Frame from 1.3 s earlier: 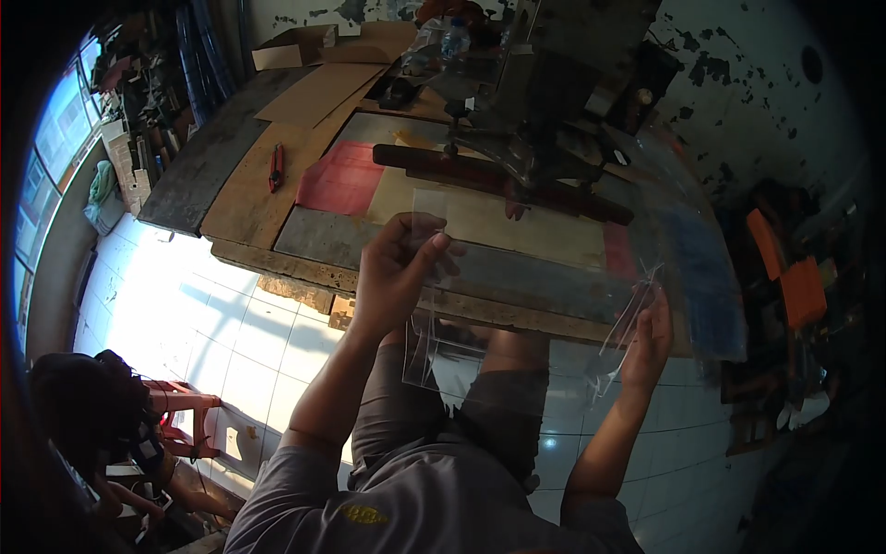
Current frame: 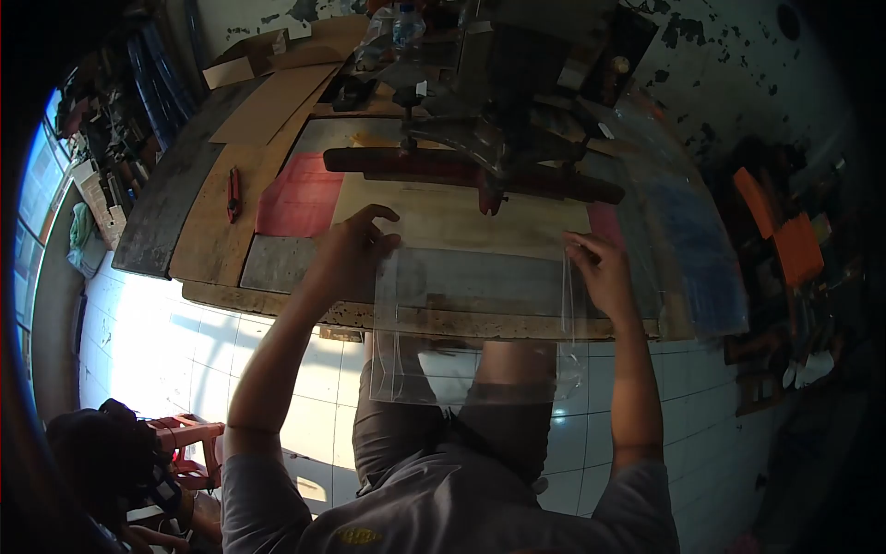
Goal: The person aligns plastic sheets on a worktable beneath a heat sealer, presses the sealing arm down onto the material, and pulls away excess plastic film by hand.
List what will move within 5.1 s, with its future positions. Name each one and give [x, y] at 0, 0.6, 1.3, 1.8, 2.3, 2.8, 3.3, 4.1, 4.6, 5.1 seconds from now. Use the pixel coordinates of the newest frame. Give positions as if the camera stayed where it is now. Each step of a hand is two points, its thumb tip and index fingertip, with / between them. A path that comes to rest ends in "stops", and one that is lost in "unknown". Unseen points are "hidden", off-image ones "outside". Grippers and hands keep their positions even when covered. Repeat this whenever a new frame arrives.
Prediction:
clear plastic sheet: [478, 321] [497, 282] [495, 278] [486, 276] stops
left hand: [394, 240]/[390, 222] [409, 209]/[403, 198] [410, 206]/[404, 198] [407, 208]/[403, 198] [408, 206]/[404, 195] [405, 210]/[403, 197] [405, 208]/[404, 196] [451, 244]/[462, 210] stops
right hand: [570, 249]/[568, 235] [570, 219]/[564, 212] stops

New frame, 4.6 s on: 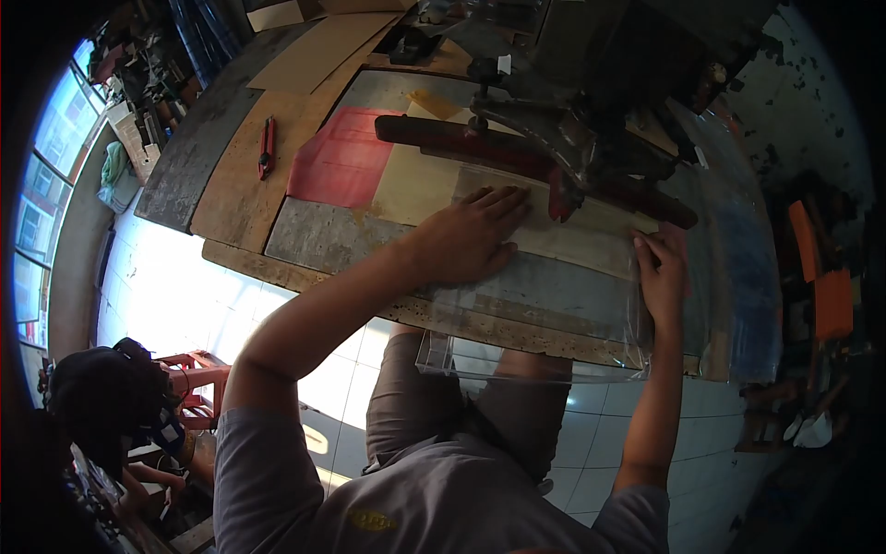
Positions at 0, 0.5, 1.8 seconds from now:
left hand: [510, 244]/[523, 203] [511, 247]/[525, 201] [420, 320]/[424, 288]
right hand: [638, 242]/[637, 230] [641, 240]/[641, 229] [672, 300]/[661, 294]

